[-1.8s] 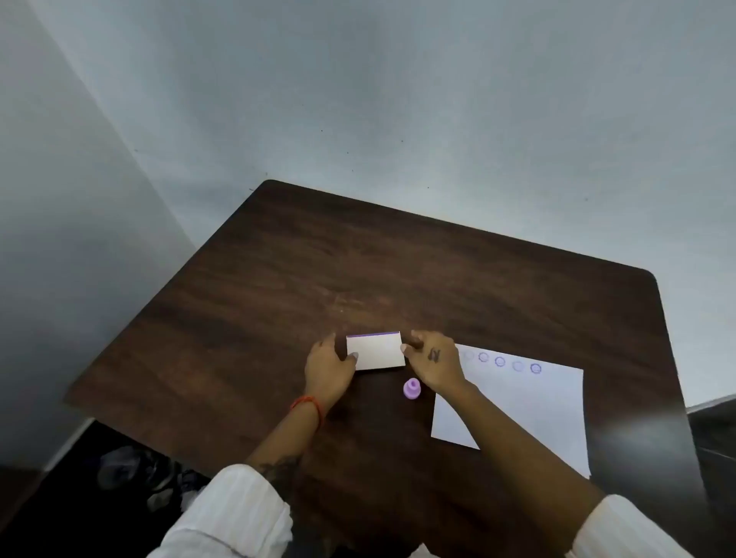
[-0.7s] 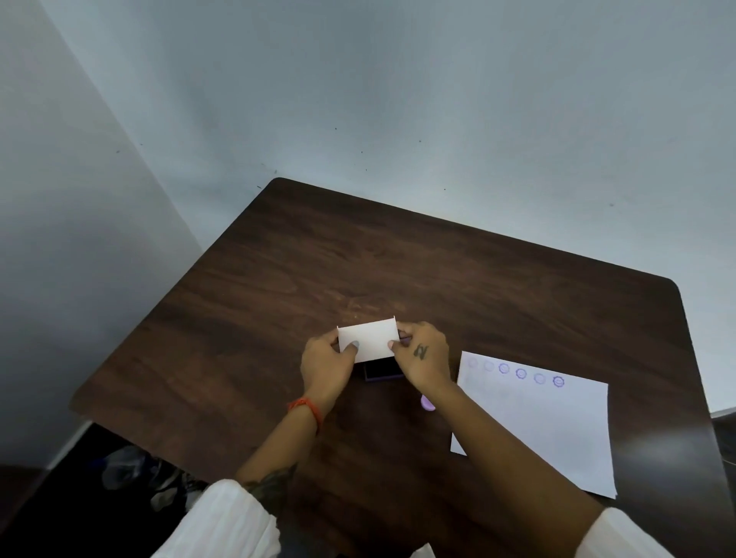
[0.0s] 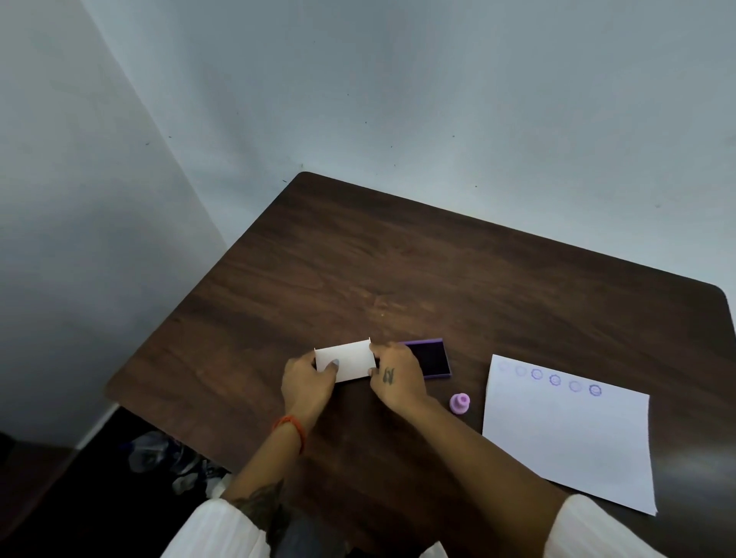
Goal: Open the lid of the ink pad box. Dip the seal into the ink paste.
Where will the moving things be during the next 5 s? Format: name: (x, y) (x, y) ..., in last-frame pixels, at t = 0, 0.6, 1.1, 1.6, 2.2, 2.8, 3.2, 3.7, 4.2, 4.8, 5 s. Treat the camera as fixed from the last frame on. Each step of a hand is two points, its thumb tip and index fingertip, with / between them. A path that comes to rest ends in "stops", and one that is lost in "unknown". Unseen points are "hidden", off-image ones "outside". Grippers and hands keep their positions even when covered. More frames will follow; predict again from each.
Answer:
small purple seal stamp: (460, 402) (460, 402) (460, 402) (460, 397) (476, 393) (477, 393) (474, 393) (482, 391) (500, 389) (499, 385) (497, 382)
round purple seal cap: (459, 408) (459, 408) (459, 408) (461, 401) (463, 393) (464, 393) (464, 393) (465, 392) (455, 408) (449, 410) (449, 410)
left hand: (336, 361)/(321, 353) (372, 341)/(349, 314) (451, 407)/(450, 369) (454, 397)/(457, 382) (470, 400)/(468, 379) (471, 401)/(469, 380) (475, 398)/(470, 379) (471, 401)/(469, 379) (460, 420)/(462, 399) (448, 415)/(445, 387) (428, 391)/(423, 361)
right hand: (371, 367)/(373, 336) (397, 344)/(400, 319) (463, 394)/(470, 375) (454, 391)/(453, 394) (475, 393)/(472, 383) (473, 390)/(471, 382) (475, 385)/(470, 384) (487, 390)/(478, 382) (504, 399)/(498, 381) (503, 395)/(500, 377) (502, 391)/(499, 373)

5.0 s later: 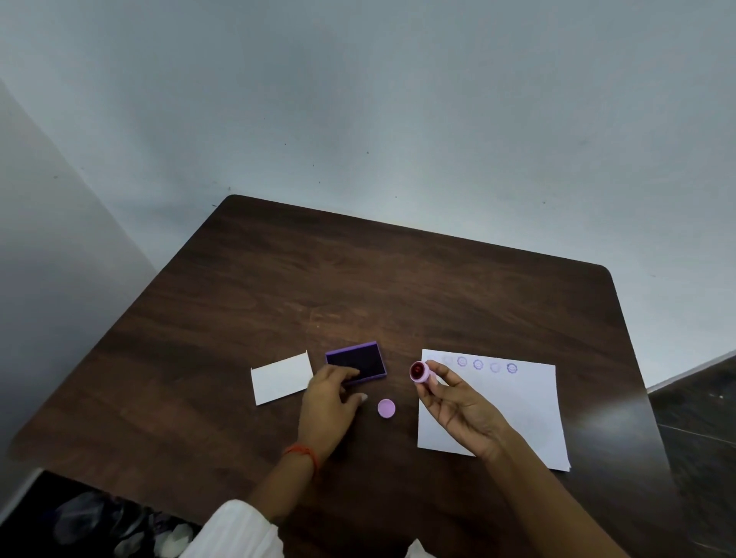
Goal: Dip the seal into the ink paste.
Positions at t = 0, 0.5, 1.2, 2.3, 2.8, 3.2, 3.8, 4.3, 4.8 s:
small purple seal stamp: (421, 373) (376, 365) (344, 367) (355, 369) (353, 368) (354, 369) (365, 361) (363, 361) (366, 355)
left hand: (364, 392)/(357, 364) (352, 382)/(326, 335) (350, 381)/(334, 341) stops
right hand: (425, 380)/(421, 363) (374, 366)/(375, 358) (345, 379)/(340, 350) (360, 368)/(357, 368) (355, 373)/(351, 352) (352, 375)/(350, 353) (367, 355)/(365, 353) (378, 375)/(369, 363) (369, 354)/(365, 354)

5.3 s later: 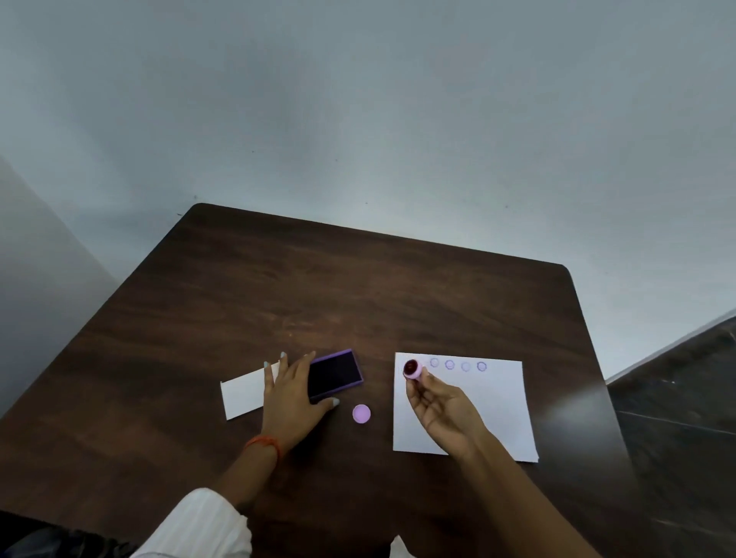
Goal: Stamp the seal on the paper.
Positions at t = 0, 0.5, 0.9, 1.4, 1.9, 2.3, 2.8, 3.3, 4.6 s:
small purple seal stamp: (413, 369) (504, 389) (523, 378) (515, 367) (501, 361) (493, 363) (489, 364) (488, 366) (427, 396)
left hand: (338, 392)/(312, 345) (433, 401)/(427, 349) (475, 394)/(473, 347) (475, 396)/(471, 346) (475, 396)/(469, 347) (475, 396)/(468, 348) (475, 396)/(469, 348) (473, 395)/(469, 349) (376, 423)/(366, 377)
right hand: (415, 372)/(408, 365) (503, 393)/(497, 386) (520, 380)/(513, 376) (509, 367)/(510, 365) (497, 358)/(500, 357) (489, 364)/(495, 354) (488, 370)/(490, 358) (484, 389)/(487, 370) (427, 397)/(419, 391)

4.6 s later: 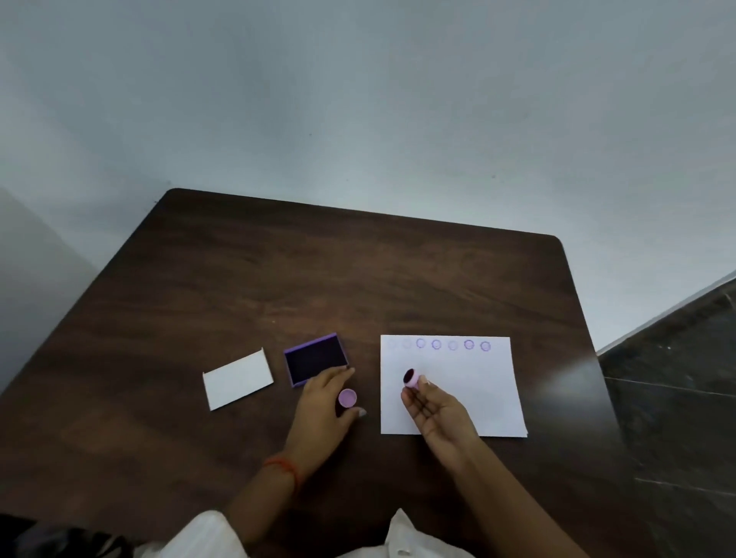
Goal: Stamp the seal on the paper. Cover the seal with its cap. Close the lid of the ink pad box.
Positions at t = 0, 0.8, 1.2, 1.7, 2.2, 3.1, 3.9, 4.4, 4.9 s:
small purple seal stamp: (413, 379) (376, 385) (367, 387) (367, 388) (363, 389) (364, 392) (350, 392) stops
left hand: (363, 407)/(352, 361) (359, 397)/(360, 374) (361, 395)/(358, 371) (362, 390)/(360, 371) (360, 395)/(357, 372) (363, 404)/(361, 384) (292, 380)/(276, 345) (236, 405)/(204, 365) (232, 405)/(214, 368)
right hand: (414, 379)/(405, 373) (372, 382)/(370, 374) (361, 384)/(359, 378) (355, 384)/(356, 383) (361, 382)/(363, 378) (374, 382)/(380, 374) (339, 351)/(341, 340) (256, 387)/(258, 351) (261, 384)/(242, 347)

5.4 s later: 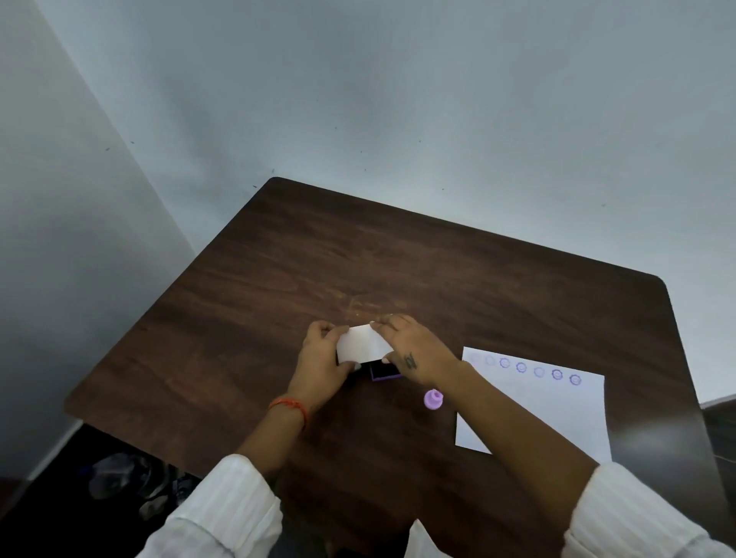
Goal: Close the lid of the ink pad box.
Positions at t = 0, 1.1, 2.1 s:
white ink pad lid: (365, 343) (394, 363) (394, 358)
left hand: (354, 363)/(345, 325) (386, 380)/(372, 341) (385, 377)/(371, 338)
right hand: (386, 353)/(372, 315) (419, 375)/(402, 339) (415, 370)/(403, 336)

